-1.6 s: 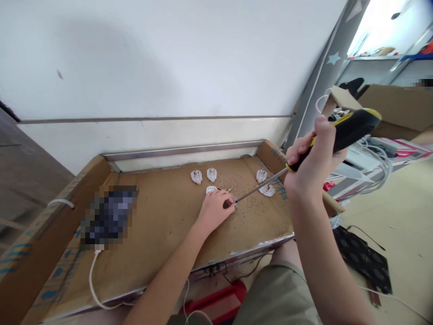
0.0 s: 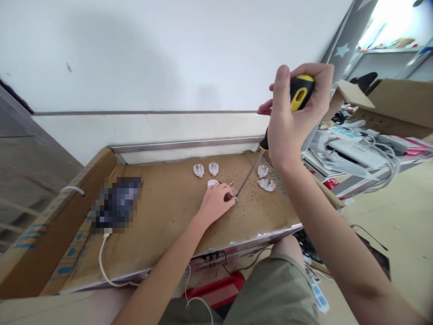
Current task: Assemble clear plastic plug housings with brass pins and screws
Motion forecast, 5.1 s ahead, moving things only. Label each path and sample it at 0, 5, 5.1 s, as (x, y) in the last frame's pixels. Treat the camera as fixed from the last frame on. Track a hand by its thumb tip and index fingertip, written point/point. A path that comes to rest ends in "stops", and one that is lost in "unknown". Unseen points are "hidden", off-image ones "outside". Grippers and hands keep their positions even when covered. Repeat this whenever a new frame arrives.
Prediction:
black and yellow screwdriver: (267, 142) (266, 175) (258, 189)
right hand: (287, 71)/(284, 78) (274, 190)/(282, 185) (268, 205)/(274, 196)

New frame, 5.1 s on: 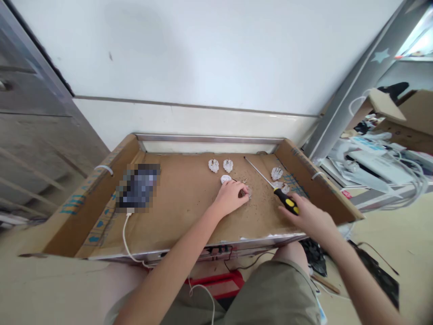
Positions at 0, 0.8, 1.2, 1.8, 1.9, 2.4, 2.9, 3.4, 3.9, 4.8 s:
black and yellow screwdriver: (274, 189) (261, 190) stops
clear plastic plug housing: (247, 192) (244, 187) (244, 179) (252, 182) (252, 182) (249, 181) stops
left hand: (248, 196)/(248, 196) (246, 193)/(244, 191) (244, 184)/(246, 181) (239, 181)/(239, 180) (240, 179)/(240, 181) (242, 174)/(245, 172) (241, 176)/(245, 174) (243, 176)/(245, 175) (246, 179)/(247, 178) (242, 178)/(243, 180)
right hand: (281, 205)/(288, 198) (248, 183)/(246, 179) (246, 178)/(246, 179) (249, 181)/(252, 181) (249, 180)/(253, 179) (250, 181)/(252, 178) (250, 180)/(251, 178) (249, 181)/(251, 176) (247, 182)/(248, 182) (247, 182)/(249, 183)

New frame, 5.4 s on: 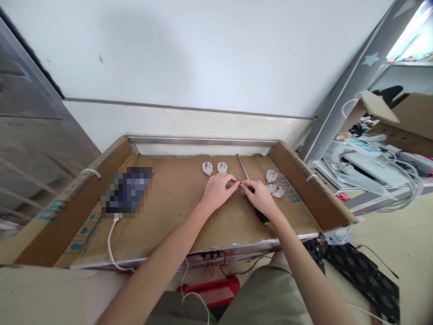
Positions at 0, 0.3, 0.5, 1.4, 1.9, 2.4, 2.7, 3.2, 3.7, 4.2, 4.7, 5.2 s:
clear plastic plug housing: (242, 189) (242, 187) (241, 186) (245, 183) (243, 185) (243, 184) (244, 184) (245, 186) (245, 186) (247, 183) (249, 179) (248, 186)
left hand: (237, 183)/(236, 185) (237, 183)/(235, 183) (234, 182)/(232, 182) (236, 184)/(237, 184) (236, 181)/(238, 178) (236, 182)/(241, 176) (236, 181)/(240, 176) (237, 189)/(245, 185) (238, 189)/(247, 185) (239, 184)/(247, 176) (239, 179)/(238, 180) (245, 187)/(245, 187)
right hand: (240, 187)/(242, 187) (241, 185)/(242, 182) (242, 184)/(244, 178) (248, 181)/(248, 178) (246, 182)/(247, 181) (247, 181)/(246, 181) (247, 181)/(247, 181) (246, 182)/(246, 181) (246, 182)/(246, 182) (250, 179)/(249, 177) (252, 178)/(252, 174) (250, 180)/(249, 180)

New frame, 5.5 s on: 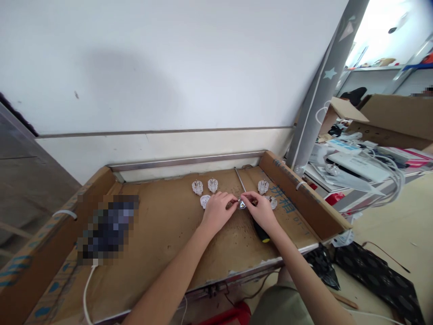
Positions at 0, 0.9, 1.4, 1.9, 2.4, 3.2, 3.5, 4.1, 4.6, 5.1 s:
black and yellow screwdriver: (251, 208) (251, 208) (251, 208) (251, 208) (251, 208) (259, 202) (257, 200) (245, 206) stops
clear plastic plug housing: (242, 203) (242, 201) (242, 201) (241, 200) (240, 201) (218, 187) (218, 188) (222, 192) (226, 194) (228, 197)
left hand: (236, 203)/(236, 204) (236, 203)/(237, 202) (236, 203)/(237, 204) (239, 202)/(239, 195) (240, 209)/(239, 196) (222, 190)/(216, 180) (222, 193)/(218, 181) (221, 196)/(222, 184) (211, 209)/(206, 194) (210, 212)/(205, 198)
right hand: (242, 197)/(242, 197) (243, 196)/(242, 195) (242, 196)/(242, 195) (242, 196)/(241, 195) (246, 194)/(244, 193) (265, 216)/(259, 202) (261, 207)/(255, 197) (221, 191)/(214, 200) (229, 187)/(224, 190) (229, 188)/(223, 194)

